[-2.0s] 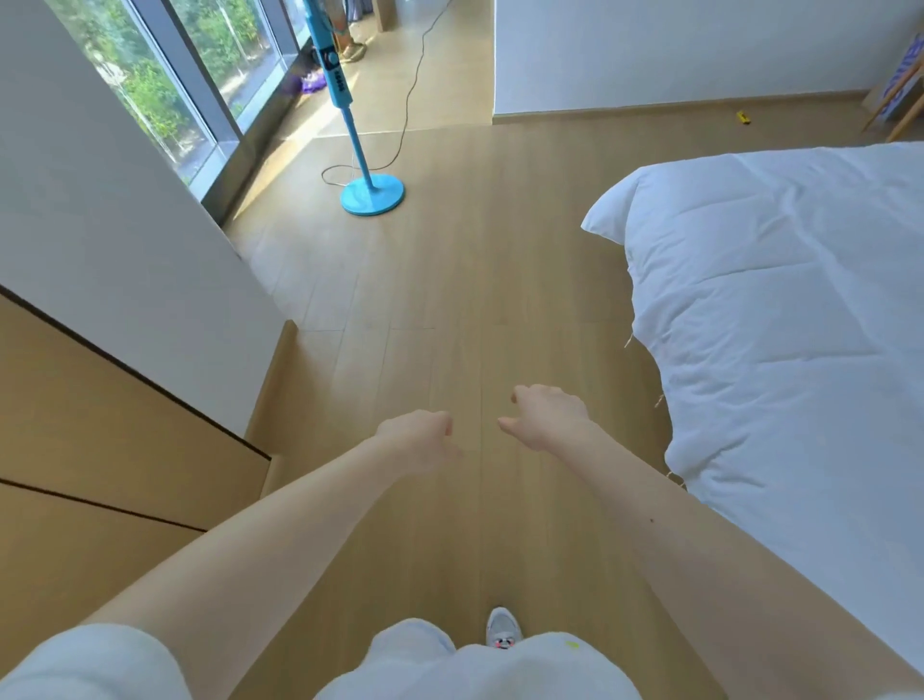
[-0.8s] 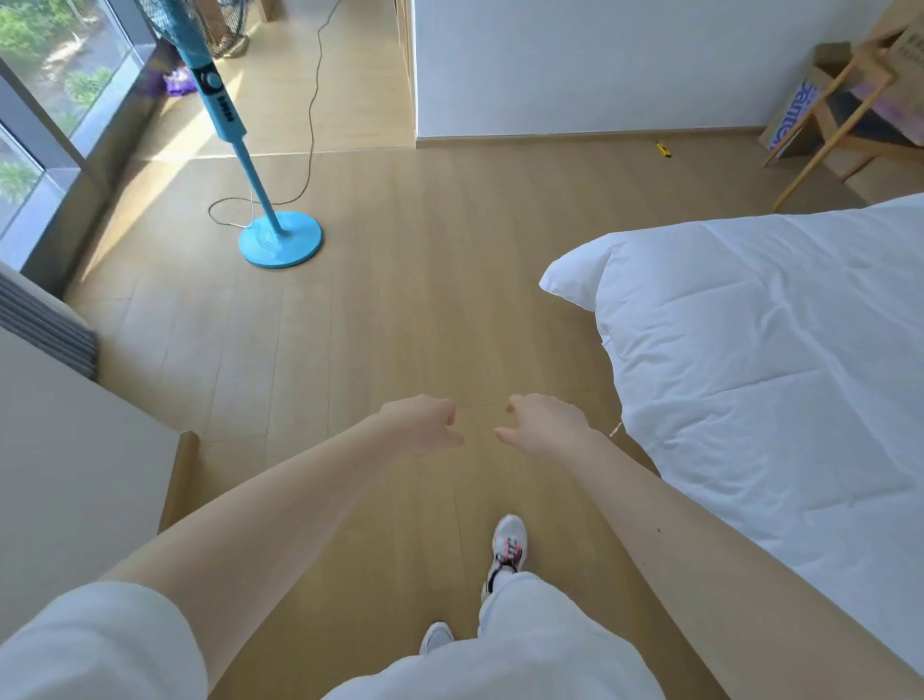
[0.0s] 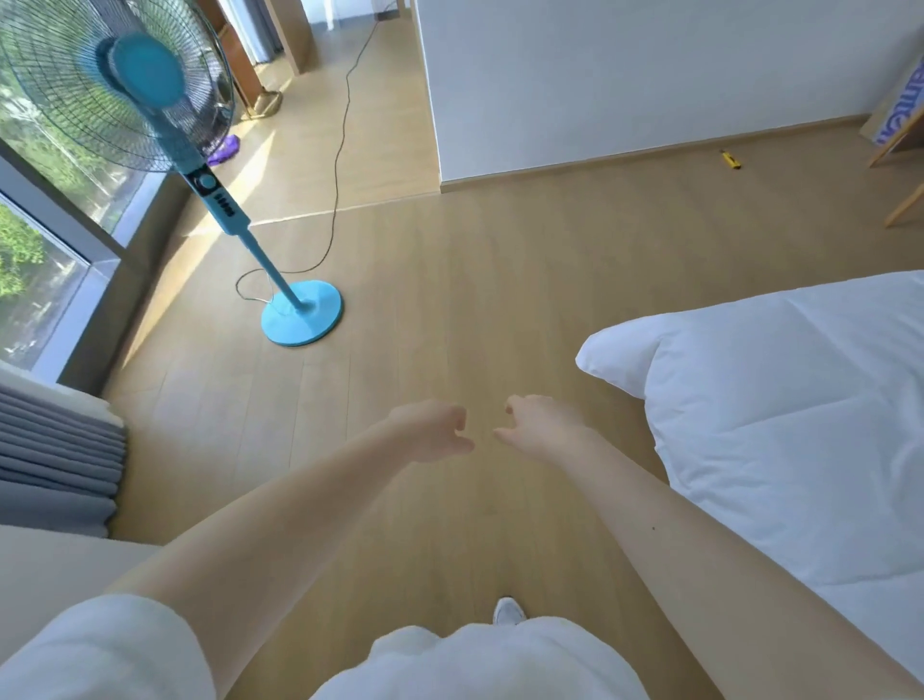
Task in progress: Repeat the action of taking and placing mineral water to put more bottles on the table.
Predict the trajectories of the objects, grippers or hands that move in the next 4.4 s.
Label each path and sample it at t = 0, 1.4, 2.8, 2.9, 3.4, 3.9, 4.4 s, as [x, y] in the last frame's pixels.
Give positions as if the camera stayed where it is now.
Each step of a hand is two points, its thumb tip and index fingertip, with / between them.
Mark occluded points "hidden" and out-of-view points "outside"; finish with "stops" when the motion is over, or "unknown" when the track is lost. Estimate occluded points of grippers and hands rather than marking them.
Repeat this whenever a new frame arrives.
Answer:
left hand: [470, 443]/[454, 426] [509, 183]/[503, 184] [686, 44]/[685, 50] [691, 35]/[689, 40] [707, 32]/[705, 39] outside/[812, 6] [895, 7]/[891, 13]
right hand: [496, 426]/[512, 408] [527, 181]/[541, 182] [702, 45]/[715, 55] [707, 35]/[720, 45] [721, 28]/[734, 37] [833, 1]/[845, 10] [918, 3]/outside

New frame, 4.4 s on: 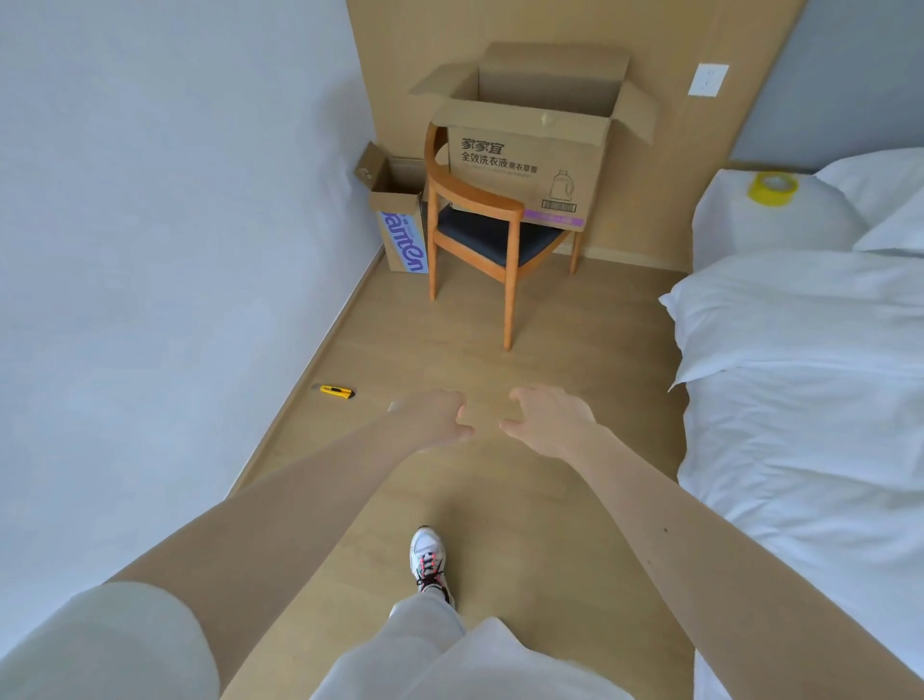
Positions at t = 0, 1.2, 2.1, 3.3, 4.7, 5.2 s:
clear water bottle with purple cap and blue-pink label: hidden hidden [502, 129] [502, 129] [523, 108] [532, 82]
left hand: [471, 424]/[458, 407] [472, 201]/[463, 204] [523, 105]/[517, 104] [505, 99]/[500, 97] [529, 114]/[527, 104] [536, 90]/[537, 76]
right hand: [502, 418]/[514, 399] [495, 197]/[505, 197] [535, 105]/[540, 106] [521, 106]/[528, 108] [535, 121]/[543, 119] [540, 113]/[546, 109]

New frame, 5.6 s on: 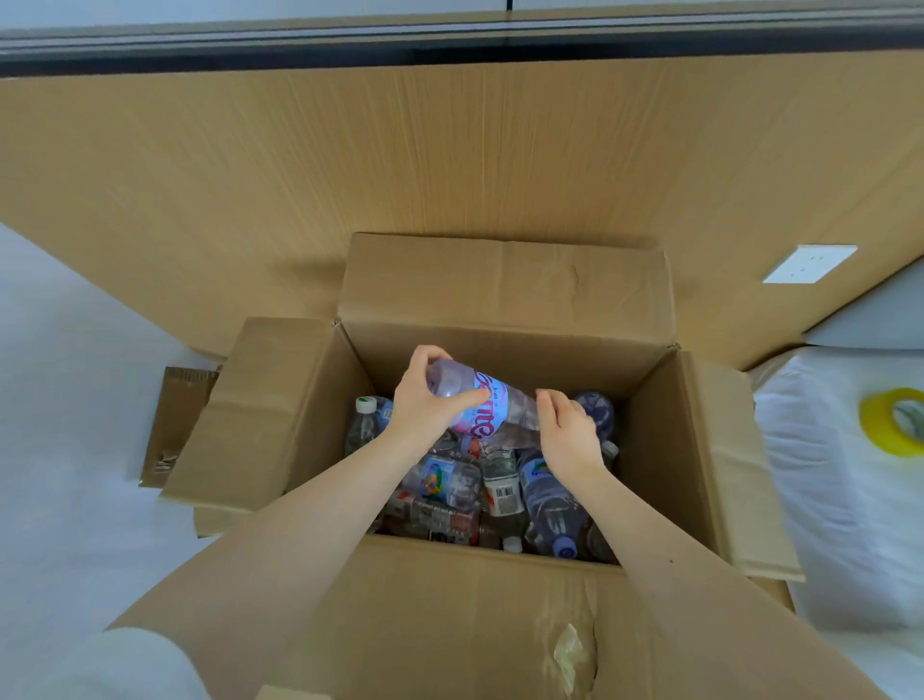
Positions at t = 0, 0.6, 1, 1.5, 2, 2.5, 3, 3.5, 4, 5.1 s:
clear water bottle with purple cap and blue-pink label: [484, 403] [477, 446] [461, 431] [450, 448] [449, 448] [447, 443] [446, 416] [648, 548] hidden hidden
clear water bottle with purple cap and blue-pink label: [560, 429] [560, 429] [560, 429] [544, 433] [544, 438] [553, 437] [567, 417] [836, 569] hidden hidden
left hand: [484, 390]/[452, 365] [510, 477]/[502, 410] [486, 443]/[455, 412] [476, 445]/[425, 418] [476, 444]/[437, 428] [476, 440]/[437, 421] [483, 409]/[453, 387] [700, 573]/[699, 532] unknown
right hand: [544, 395]/[539, 389] [518, 380]/[528, 392] [536, 401]/[550, 379] [530, 442]/[544, 408] [553, 462]/[556, 436] [544, 470]/[563, 419] [548, 465]/[589, 412] [847, 657]/[876, 621] unknown

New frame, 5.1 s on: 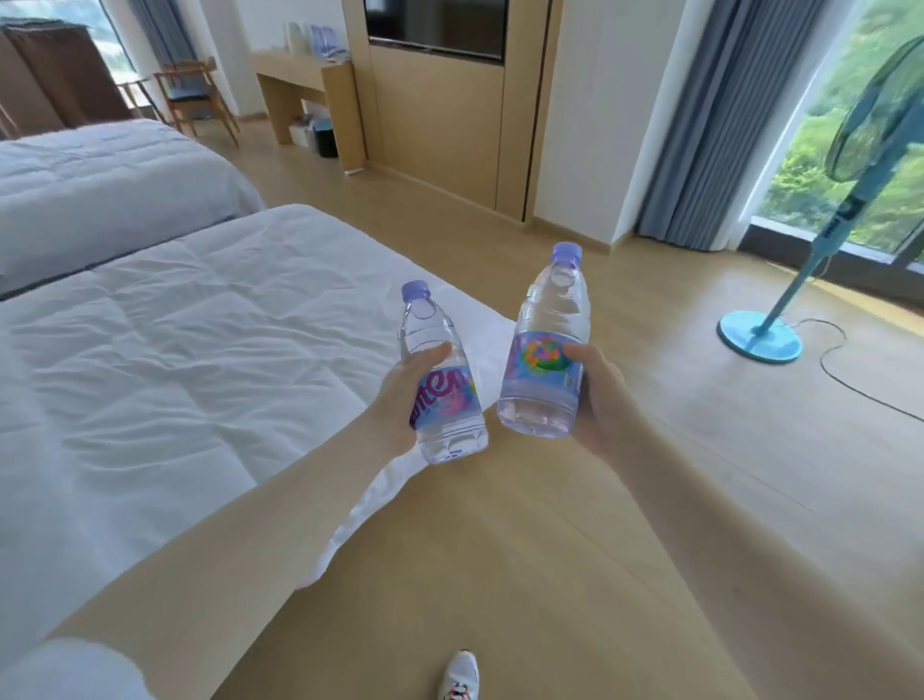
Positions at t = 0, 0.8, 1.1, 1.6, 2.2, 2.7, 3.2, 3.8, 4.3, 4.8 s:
clear water bottle with purple cap and blue-pink label: [440, 377] [545, 295] [604, 247] [644, 214] [640, 156] [604, 141] [611, 125] [589, 122] [528, 101] [482, 99]
clear water bottle with purple cap and blue-pink label: [547, 345] [629, 281] [679, 237] [706, 220] [685, 163] [651, 145] [641, 122] [618, 113] [551, 94] [502, 90]
left hand: [457, 355]/[464, 361] [548, 257]/[559, 288] [598, 216]/[614, 238] [638, 184]/[657, 204] [650, 128]/[651, 158] [604, 122]/[612, 138] [613, 106]/[613, 125] [588, 107]/[592, 120] [527, 89]/[532, 100] [480, 87]/[485, 97]
right hand: [546, 350]/[528, 345] [643, 255]/[608, 277] [689, 216]/[667, 232] [718, 194]/[690, 216] [692, 146]/[677, 160] [655, 129]/[644, 142] [643, 113]/[637, 118] [620, 102]/[610, 113] [550, 85]/[543, 96] [503, 78]/[494, 95]

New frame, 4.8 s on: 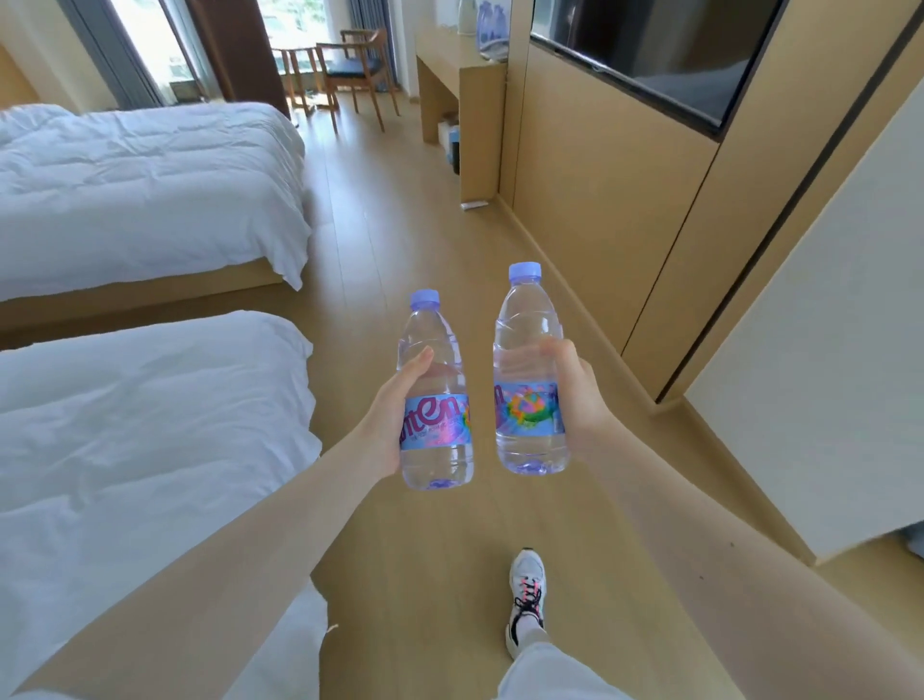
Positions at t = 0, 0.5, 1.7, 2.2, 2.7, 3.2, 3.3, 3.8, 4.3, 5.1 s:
clear water bottle with purple cap and blue-pink label: [433, 394] [445, 265] [377, 156] [340, 144] [328, 110] [339, 94] [342, 91] [340, 77] [328, 66] [339, 38]
clear water bottle with purple cap and blue-pink label: [530, 374] [508, 251] [426, 149] [383, 131] [363, 95] [373, 86] [376, 85] [366, 68] [354, 57] [363, 36]
left hand: [439, 356]/[457, 382] [449, 233]/[460, 259] [377, 133]/[392, 154] [338, 119]/[357, 142] [323, 91]/[338, 110] [337, 79]/[350, 94] [340, 77]/[352, 91] [339, 59]/[350, 78] [326, 44]/[337, 70] [341, 25]/[347, 42]
right hand: [535, 348]/[508, 365] [509, 228]/[491, 255] [422, 131]/[418, 153] [378, 105]/[374, 139] [358, 73]/[353, 97] [367, 61]/[364, 92] [370, 61]/[368, 91] [366, 49]/[360, 69] [351, 37]/[351, 60] [359, 15]/[360, 41]

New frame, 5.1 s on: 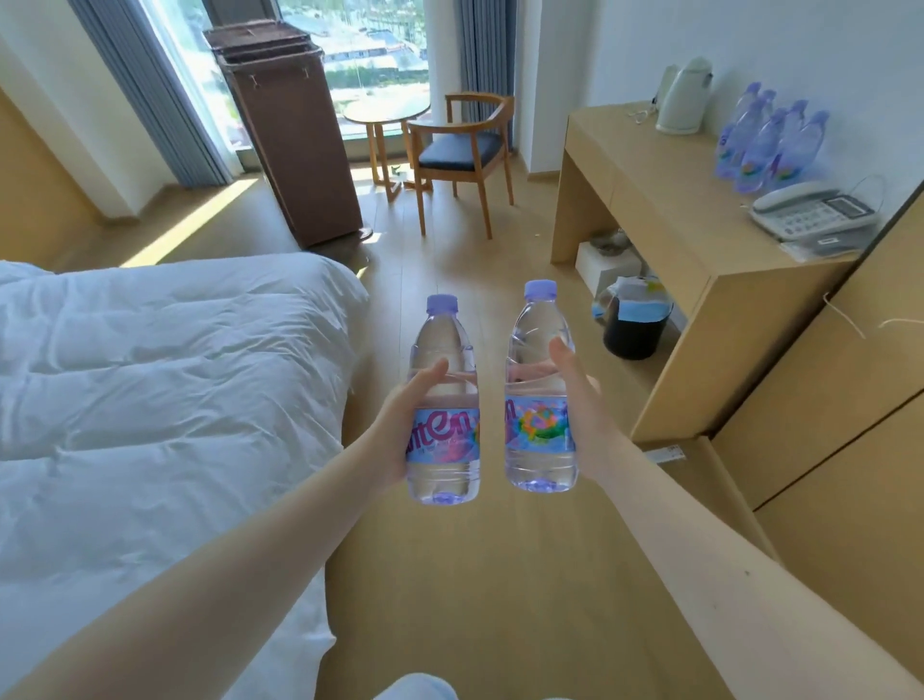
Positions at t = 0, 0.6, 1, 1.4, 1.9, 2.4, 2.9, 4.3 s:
clear water bottle with purple cap and blue-pink label: [443, 404] [458, 256] [465, 226] [476, 189] [526, 151] [560, 124] [574, 99] [691, 81]
clear water bottle with purple cap and blue-pink label: [540, 391] [529, 254] [523, 224] [528, 179] [572, 145] [599, 119] [601, 89] [702, 90]
left hand: [455, 374]/[471, 392] [466, 229]/[479, 254] [474, 195]/[485, 226] [485, 160]/[491, 193] [539, 124]/[537, 157] [569, 102]/[571, 127] [580, 76]/[586, 104] [694, 82]/[695, 79]
right hand: [537, 335]/[517, 375] [525, 210]/[523, 249] [522, 190]/[520, 218] [530, 154]/[522, 171] [577, 119]/[567, 139] [601, 98]/[596, 117] [595, 73]/[607, 93] [689, 87]/[704, 96]

